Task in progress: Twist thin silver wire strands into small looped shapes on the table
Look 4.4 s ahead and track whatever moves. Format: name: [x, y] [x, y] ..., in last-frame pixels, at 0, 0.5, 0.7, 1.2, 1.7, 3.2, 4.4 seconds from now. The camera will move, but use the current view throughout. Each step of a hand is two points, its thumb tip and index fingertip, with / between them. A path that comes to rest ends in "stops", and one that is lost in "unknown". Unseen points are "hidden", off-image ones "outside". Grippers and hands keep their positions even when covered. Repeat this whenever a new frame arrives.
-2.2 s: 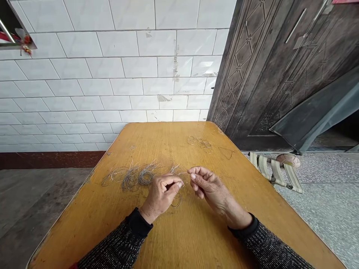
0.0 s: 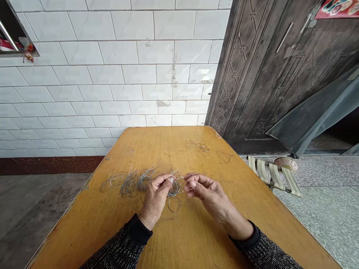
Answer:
thin silver wire strand: [180, 179] [182, 182] [184, 184] [189, 187] [188, 194] [183, 184] [184, 187]
left hand: [174, 178]/[177, 182] [177, 182]/[180, 187] [180, 185]/[182, 190] [186, 192]/[185, 204] [188, 199]/[188, 207] [185, 186]/[184, 194] [184, 188]/[181, 189]
right hand: [190, 184]/[188, 185] [187, 196]/[184, 189] [193, 185]/[189, 191] [198, 176]/[197, 173] [194, 187]/[191, 187] [183, 194]/[184, 189] [190, 190]/[188, 194]

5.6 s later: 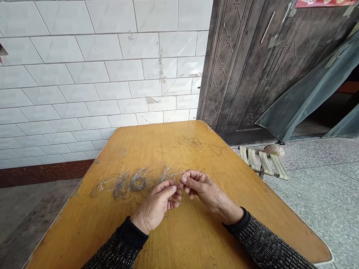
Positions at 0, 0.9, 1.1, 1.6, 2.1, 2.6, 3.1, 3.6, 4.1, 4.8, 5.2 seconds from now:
left hand: [178, 187]/[180, 189] [178, 189]/[180, 187] [178, 189]/[182, 187] [177, 193]/[173, 191] [179, 195]/[179, 191] [179, 191]/[179, 188] [178, 188]/[178, 186] [180, 193]/[179, 181] [177, 187]/[173, 184] [181, 190]/[178, 191] [182, 194]/[178, 194]
right hand: [182, 179]/[184, 185] [182, 179]/[181, 178] [183, 180]/[181, 178] [180, 182]/[179, 180] [180, 184]/[178, 182] [182, 180]/[180, 178] [183, 179]/[182, 178] [184, 178]/[183, 177] [182, 179]/[182, 179] [180, 180]/[181, 183] [185, 182]/[180, 190]

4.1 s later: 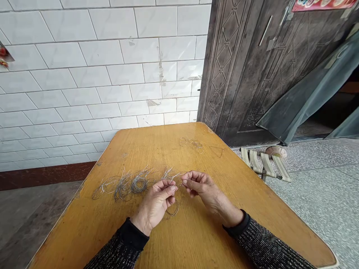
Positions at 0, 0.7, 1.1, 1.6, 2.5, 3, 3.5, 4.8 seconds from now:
thin silver wire strand: [179, 180] [180, 185] [181, 188] [181, 190] [175, 181] [175, 182] [175, 186] [178, 185]
left hand: [177, 189]/[174, 186] [181, 192]/[179, 193] [182, 196]/[178, 196] [183, 196]/[180, 194] [173, 184]/[171, 185] [174, 184]/[173, 184] [175, 186]/[173, 186] [178, 186]/[176, 188]
right hand: [183, 181]/[183, 181] [180, 182]/[182, 185] [185, 184]/[181, 191] [185, 185]/[179, 192] [177, 186]/[176, 182] [179, 187]/[178, 191] [175, 188]/[176, 190] [176, 187]/[181, 191]

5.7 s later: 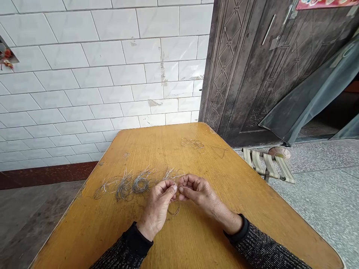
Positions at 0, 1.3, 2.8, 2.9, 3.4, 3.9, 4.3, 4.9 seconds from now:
left hand: [179, 186]/[178, 190] [183, 196]/[181, 204] [180, 188]/[179, 189] [180, 189]/[180, 188] [179, 188]/[180, 187] [181, 191]/[181, 194] [180, 190]/[179, 194] [175, 185]/[176, 191]
right hand: [179, 188]/[179, 187] [183, 183]/[179, 178] [178, 187]/[181, 190] [179, 186]/[182, 189] [180, 185]/[182, 187] [180, 193]/[182, 189] [180, 193]/[181, 189] [179, 190]/[176, 198]

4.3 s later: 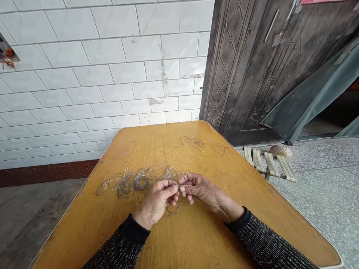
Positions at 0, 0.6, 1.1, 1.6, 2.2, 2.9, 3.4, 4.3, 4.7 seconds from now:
thin silver wire strand: [179, 185] [176, 183] [179, 188] [179, 182] [177, 180] [180, 183] [183, 185] [182, 188] [184, 191]
left hand: [180, 187]/[179, 191] [175, 182]/[176, 188] [178, 185]/[179, 190] [178, 184]/[178, 183] [175, 182]/[175, 177] [183, 192]/[181, 188] [186, 195]/[184, 195] [186, 199]/[184, 206] [187, 199]/[185, 204]
right hand: [180, 190]/[181, 186] [179, 187]/[176, 195] [179, 190]/[179, 198] [181, 182]/[178, 190] [179, 184]/[178, 189] [183, 174]/[183, 176] [183, 173]/[185, 180] [183, 177]/[180, 187] [183, 176]/[184, 187]

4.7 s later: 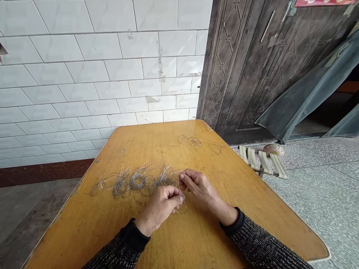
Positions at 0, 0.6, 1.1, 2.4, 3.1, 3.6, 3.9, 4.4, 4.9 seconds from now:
thin silver wire strand: [181, 190] [180, 186] [177, 181] [177, 160] [182, 141] hidden hidden hidden hidden
left hand: [184, 198]/[182, 203] [182, 192]/[179, 197] [178, 187]/[177, 185] [168, 179]/[168, 174] [173, 194]/[186, 188] [162, 180]/[171, 176] [148, 168]/[151, 163] [154, 170]/[159, 168] [153, 174]/[159, 171]
right hand: [180, 175]/[180, 186] [181, 172]/[177, 174] [181, 173]/[179, 179] [184, 164]/[187, 172] [183, 137]/[184, 139] [183, 159]/[183, 164] [184, 170]/[181, 172] [181, 177]/[181, 179] [182, 174]/[187, 178]

